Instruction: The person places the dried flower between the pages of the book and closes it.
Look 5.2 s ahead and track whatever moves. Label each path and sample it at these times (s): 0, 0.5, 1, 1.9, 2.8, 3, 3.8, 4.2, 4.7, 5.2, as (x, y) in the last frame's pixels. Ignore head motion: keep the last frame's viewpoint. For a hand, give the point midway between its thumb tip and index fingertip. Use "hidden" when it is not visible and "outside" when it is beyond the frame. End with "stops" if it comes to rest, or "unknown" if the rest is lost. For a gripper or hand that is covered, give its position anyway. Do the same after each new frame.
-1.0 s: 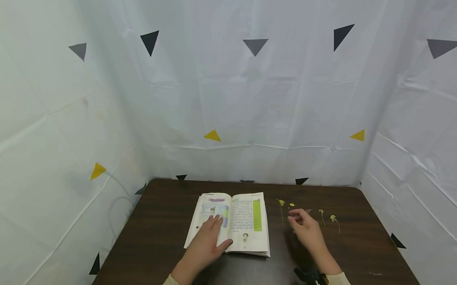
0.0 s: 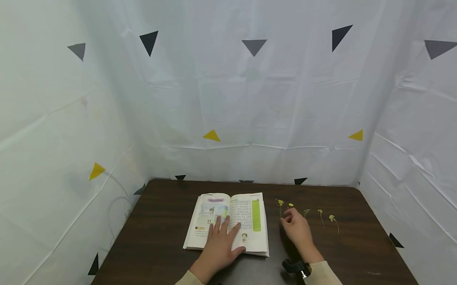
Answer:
dried yellow flower: (281, 209) (281, 209) (278, 209) (275, 209) (273, 209) (273, 208) (260, 197) (243, 204) (236, 203) (235, 204)
right hand: (282, 213) (281, 215) (280, 215) (279, 215) (280, 215) (280, 217) (265, 208) (249, 215) (241, 214) (238, 213)

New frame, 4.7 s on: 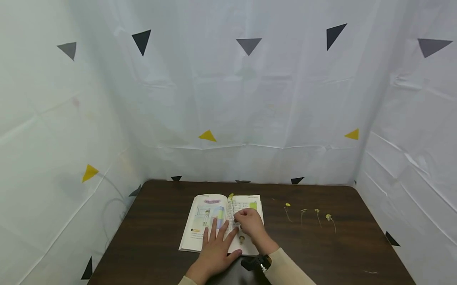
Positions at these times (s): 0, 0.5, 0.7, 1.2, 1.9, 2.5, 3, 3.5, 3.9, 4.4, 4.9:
right hand: (237, 214) (235, 213) (235, 215) (234, 218) (230, 215) (230, 215) (237, 221) (250, 232) (256, 236) stops

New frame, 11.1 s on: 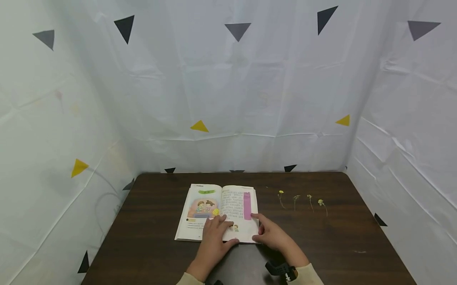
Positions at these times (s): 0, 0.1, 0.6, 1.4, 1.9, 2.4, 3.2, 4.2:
right hand: (252, 223) (252, 224) (253, 224) (282, 209) (282, 203) (283, 203) (283, 201) (281, 204)

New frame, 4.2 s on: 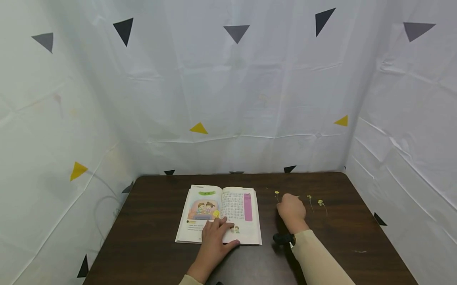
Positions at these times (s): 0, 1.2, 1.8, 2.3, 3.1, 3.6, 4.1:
dried yellow flower: (276, 198) (274, 198) (266, 198) (243, 200) (226, 201) (224, 204) (224, 205)
right hand: (281, 205) (276, 203) (269, 206) (246, 207) (229, 205) (229, 205) (228, 211)

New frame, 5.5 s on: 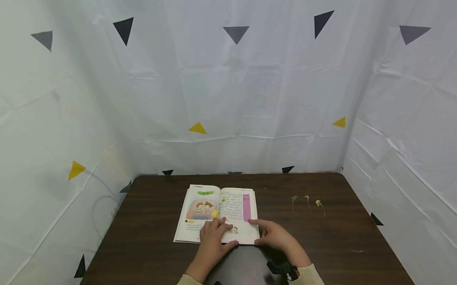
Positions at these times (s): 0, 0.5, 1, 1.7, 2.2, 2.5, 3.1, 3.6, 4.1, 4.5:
left hand: (237, 230) (237, 230) (237, 230) (238, 230) (237, 230) (234, 229) (228, 227) (217, 224) (198, 216) (212, 226)

